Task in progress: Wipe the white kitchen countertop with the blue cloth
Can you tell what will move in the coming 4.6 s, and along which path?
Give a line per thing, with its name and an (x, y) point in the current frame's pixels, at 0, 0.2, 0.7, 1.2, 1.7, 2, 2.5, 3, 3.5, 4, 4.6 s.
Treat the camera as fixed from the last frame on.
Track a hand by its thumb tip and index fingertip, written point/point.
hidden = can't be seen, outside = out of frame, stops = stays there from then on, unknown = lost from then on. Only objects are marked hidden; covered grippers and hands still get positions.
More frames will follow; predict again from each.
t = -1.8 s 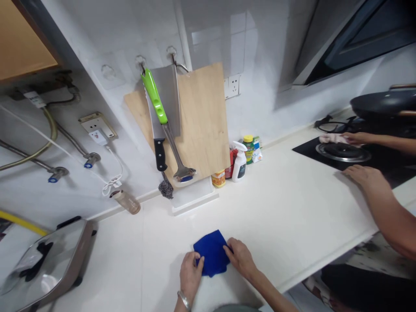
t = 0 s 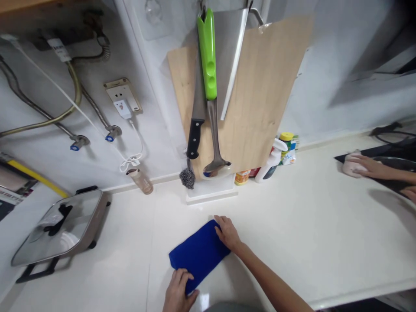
blue cloth: (200, 254) (201, 251) (198, 249) (193, 234) (199, 253) (207, 264) (209, 263) (211, 265) (212, 268) (212, 264) (222, 265)
left hand: (194, 290)/(194, 280) (190, 284)/(193, 282) (171, 235)/(173, 232) (156, 228)/(158, 223) (157, 238)/(159, 232) (177, 231)/(180, 231) (183, 279)/(188, 277) (185, 275)/(189, 268) (185, 253)/(187, 252) (187, 250)/(189, 248) (198, 265)/(207, 251)
right hand: (218, 227)/(214, 219) (229, 237)/(229, 237) (222, 218)/(223, 219) (230, 210)/(229, 207) (250, 225)/(250, 222) (231, 219)/(232, 220) (243, 261)/(242, 259) (236, 246)/(230, 235) (233, 243)/(238, 251) (238, 245)/(236, 247) (204, 295)/(199, 286)

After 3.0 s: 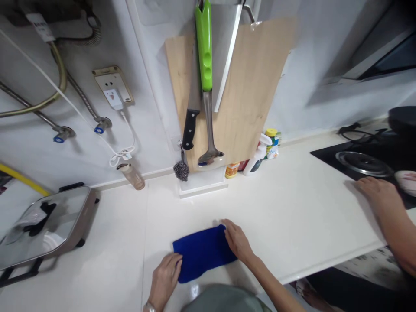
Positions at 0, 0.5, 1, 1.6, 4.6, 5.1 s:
blue cloth: (204, 252) (205, 254) (205, 251) (215, 251) (220, 239) (322, 250)
left hand: (180, 263)/(184, 257) (180, 242)/(181, 242) (182, 239)/(183, 239) (192, 253)/(200, 240) unknown
right hand: (227, 233)/(222, 224) (224, 231)/(229, 238) (229, 232)/(227, 234) (198, 280)/(193, 272) (205, 246)/(205, 224) (305, 238)/(311, 225)

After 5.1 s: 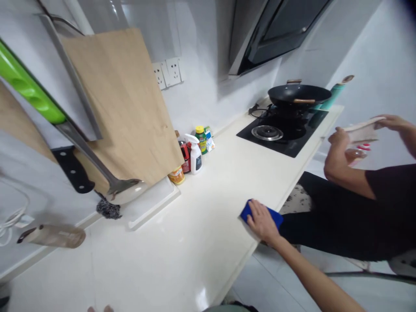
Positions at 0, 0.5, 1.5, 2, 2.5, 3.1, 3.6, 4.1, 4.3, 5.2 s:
blue cloth: (261, 220) (205, 206) (188, 239) (186, 216) (155, 236) (117, 233) (115, 241) (166, 269) (206, 248) outside
right hand: (248, 217)/(249, 203) (194, 206)/(197, 193) (187, 243)/(176, 229) (180, 222)/(182, 207) (146, 252)/(151, 229) (108, 243)/(114, 224) (106, 252)/(112, 232) (164, 282)/(157, 258) (203, 258)/(199, 237) outside/(145, 311)

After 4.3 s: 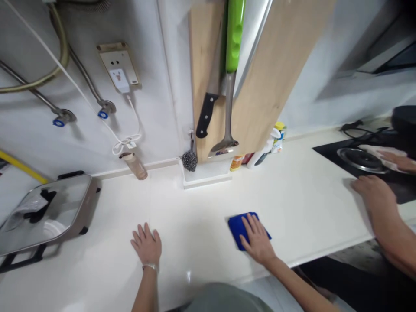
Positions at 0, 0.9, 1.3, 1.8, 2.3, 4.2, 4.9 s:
blue cloth: (248, 231) (192, 259) (176, 248) (179, 245) (180, 242) (167, 189) (217, 228)
left hand: (154, 232)/(145, 226) (157, 234)/(149, 225) (155, 239)/(155, 232) (188, 240)/(184, 226) (188, 244)/(181, 229) (174, 188)/(172, 180) (220, 232)/(226, 221)
right hand: (242, 237)/(243, 219) (186, 273)/(187, 243) (181, 255)/(178, 235) (251, 254)/(245, 239) (252, 256)/(248, 240) unknown

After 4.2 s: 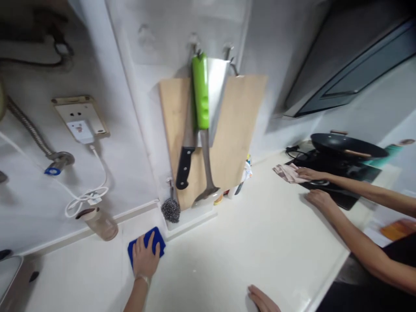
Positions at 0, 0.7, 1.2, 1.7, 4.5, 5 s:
blue cloth: (146, 249) (218, 297) (215, 295) (201, 290) (154, 244) (150, 222)
left hand: (156, 245)/(152, 234) (224, 303)/(227, 281) (200, 305)/(196, 296) (199, 281)/(197, 267) (159, 241)/(158, 229) (156, 219)/(155, 211)

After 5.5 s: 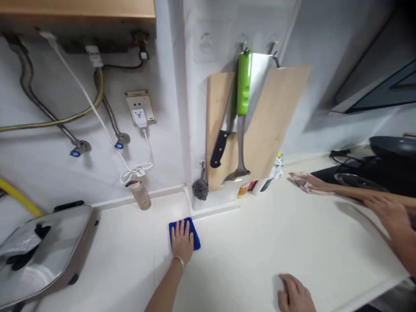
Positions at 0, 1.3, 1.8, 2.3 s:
blue cloth: (184, 235) (176, 213) (177, 199) (184, 237)
left hand: (190, 233)/(189, 221) (181, 212)/(179, 203) (182, 198)/(181, 191) (189, 237)/(188, 223)

